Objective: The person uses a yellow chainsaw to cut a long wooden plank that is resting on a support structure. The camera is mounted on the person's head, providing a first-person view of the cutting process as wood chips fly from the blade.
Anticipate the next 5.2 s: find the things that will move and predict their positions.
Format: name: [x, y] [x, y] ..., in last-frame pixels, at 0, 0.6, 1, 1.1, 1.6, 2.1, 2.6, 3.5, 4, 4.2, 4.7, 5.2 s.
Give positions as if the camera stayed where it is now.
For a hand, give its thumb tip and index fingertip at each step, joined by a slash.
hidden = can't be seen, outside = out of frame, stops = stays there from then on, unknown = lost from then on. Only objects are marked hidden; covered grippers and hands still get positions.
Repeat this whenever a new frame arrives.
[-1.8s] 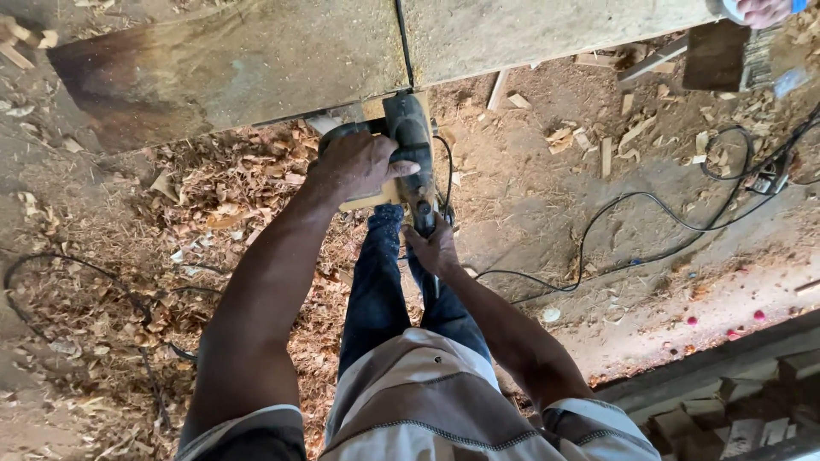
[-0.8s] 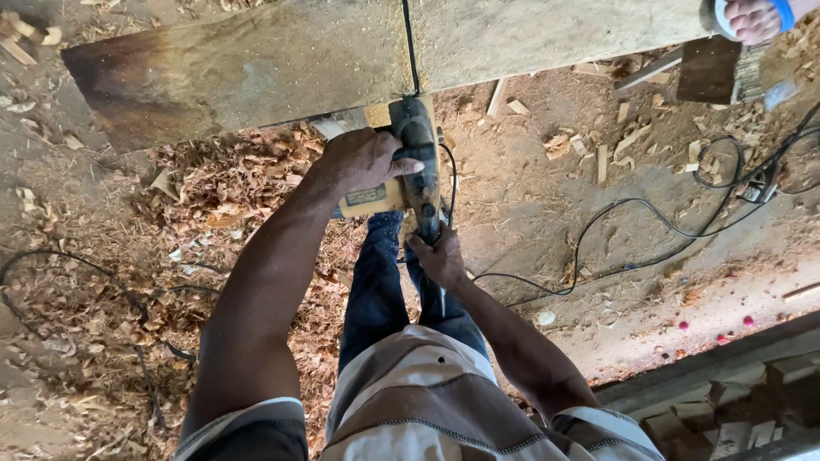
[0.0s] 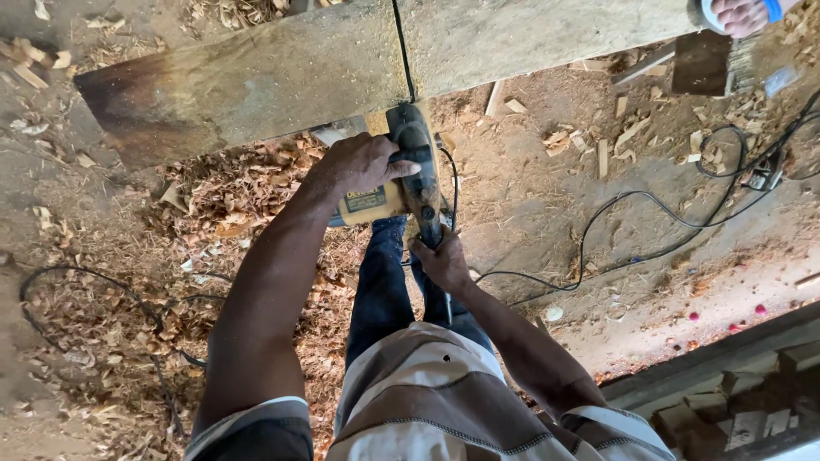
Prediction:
yellow electric chainsaw: [407, 164] [401, 168] [398, 168] [398, 166] [398, 166] [400, 164] [395, 169] stops
left hand: [417, 162]/[398, 154] [407, 160]/[390, 150] [403, 161]/[384, 154] [404, 162]/[383, 156] [408, 161]/[377, 169] [410, 154]/[381, 163] [405, 158]/[380, 159] [399, 177]/[374, 177] [398, 182]/[378, 179] [399, 183]/[382, 176] [400, 178]/[381, 172] [393, 170]/[371, 167]
right hand: [415, 244]/[423, 245] [409, 243]/[422, 240] [406, 246]/[421, 240] [406, 246]/[420, 240] [406, 247]/[421, 240] [407, 245]/[424, 237] [407, 243]/[423, 233] [401, 235]/[414, 219] [398, 230]/[412, 214] [397, 226]/[411, 209] [396, 230]/[413, 214] [399, 233]/[414, 219]

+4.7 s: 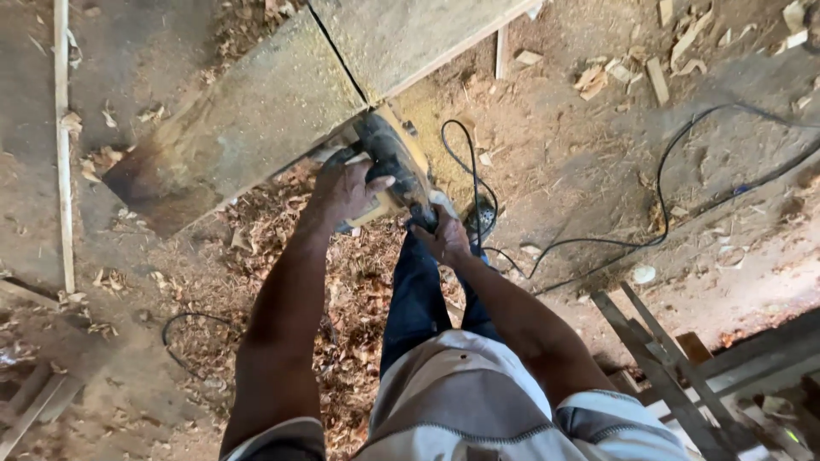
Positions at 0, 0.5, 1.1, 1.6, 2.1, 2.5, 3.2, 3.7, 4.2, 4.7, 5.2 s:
left hand: [391, 177]/[376, 175] [383, 170]/[365, 172] [379, 159]/[363, 162] [378, 156]/[362, 163] [383, 162]/[363, 175] [387, 171]/[366, 179] [387, 173]/[375, 178] [387, 176]/[372, 179] [384, 161]/[367, 172] [385, 161]/[364, 177] [388, 160]/[369, 181]

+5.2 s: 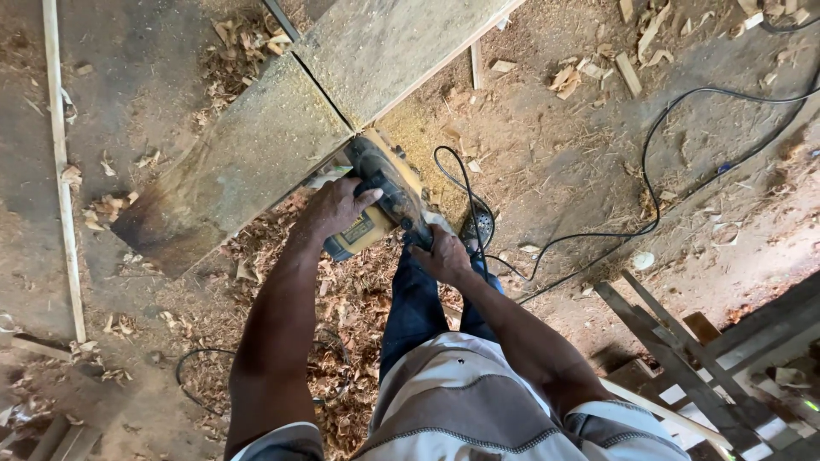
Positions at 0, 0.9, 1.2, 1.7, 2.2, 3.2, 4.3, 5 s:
left hand: [377, 182]/[362, 203] [382, 180]/[367, 193] [386, 192]/[365, 201] [386, 198]/[374, 201] [391, 199]/[377, 198] [378, 181]/[362, 197] [379, 184]/[359, 200] [386, 193]/[367, 202]
right hand: [409, 247]/[425, 230] [410, 245]/[424, 224] [410, 242]/[422, 221] [410, 239]/[421, 216] [410, 235]/[419, 213] [407, 245]/[423, 226] [411, 247]/[424, 227] [412, 241]/[423, 218]

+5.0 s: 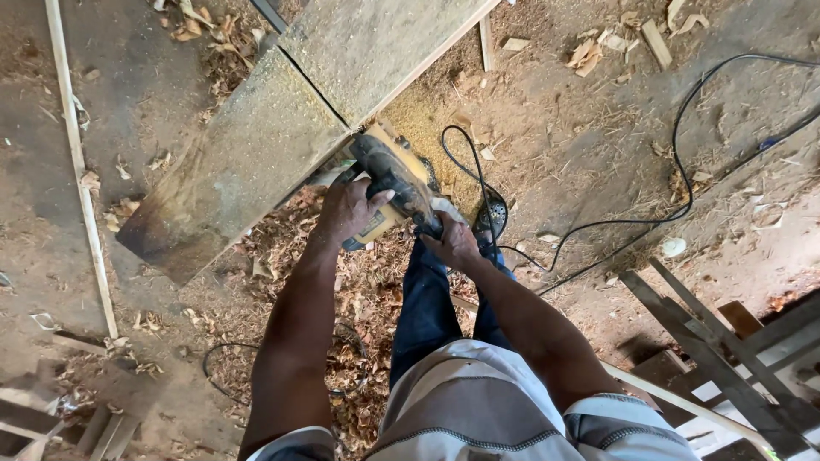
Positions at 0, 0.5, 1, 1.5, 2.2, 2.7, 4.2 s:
left hand: [391, 189]/[372, 199] [395, 190]/[378, 197] [398, 193]/[388, 191] [397, 192]/[385, 192] [397, 193]/[383, 192] [386, 189]/[370, 195] [384, 175]/[365, 194]

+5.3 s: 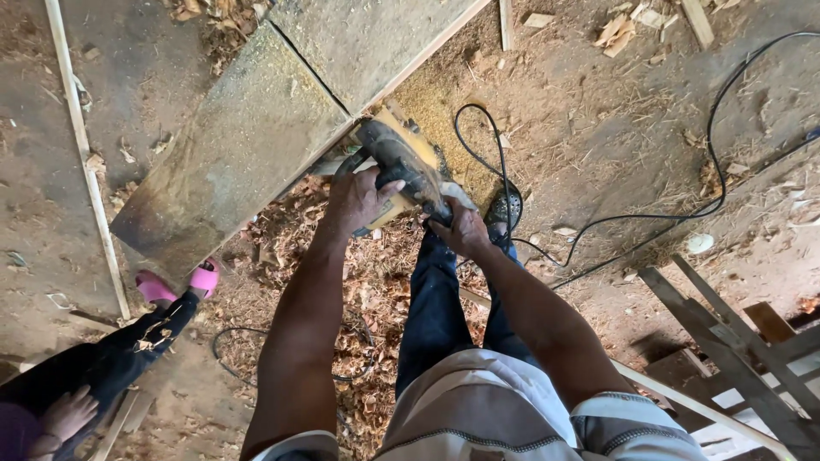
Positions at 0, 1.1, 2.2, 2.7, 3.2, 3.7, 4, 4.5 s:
yellow electric chainsaw: [396, 168] [394, 170] [393, 171] [394, 172] [398, 170] [407, 158] [412, 148] [420, 141]
left hand: [402, 178]/[385, 183] [393, 175]/[376, 183] [391, 168]/[370, 185] [391, 164]/[372, 185] [398, 178]/[375, 187] [410, 172]/[392, 178] [417, 164]/[399, 166] [427, 158]/[407, 156]
right hand: [429, 223]/[441, 199] [429, 228]/[440, 203] [429, 233]/[444, 209] [426, 233]/[442, 213] [429, 227]/[442, 204] [444, 217]/[455, 194] [449, 207]/[462, 196] [453, 196]/[467, 192]

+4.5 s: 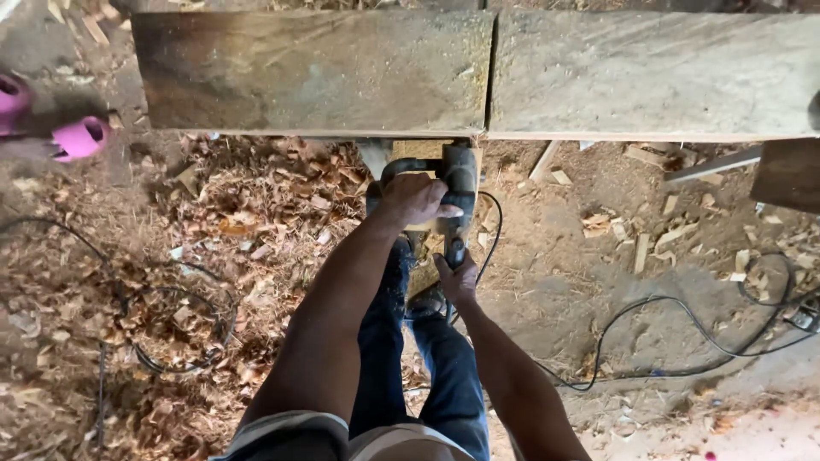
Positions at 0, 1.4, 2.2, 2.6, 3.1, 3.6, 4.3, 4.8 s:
right hand: [437, 252]/[450, 257] [431, 256]/[453, 243] [432, 260]/[455, 245] [432, 260]/[454, 245] [431, 259]/[461, 242] [430, 260]/[454, 246] [431, 262]/[463, 242] [432, 264]/[464, 245]

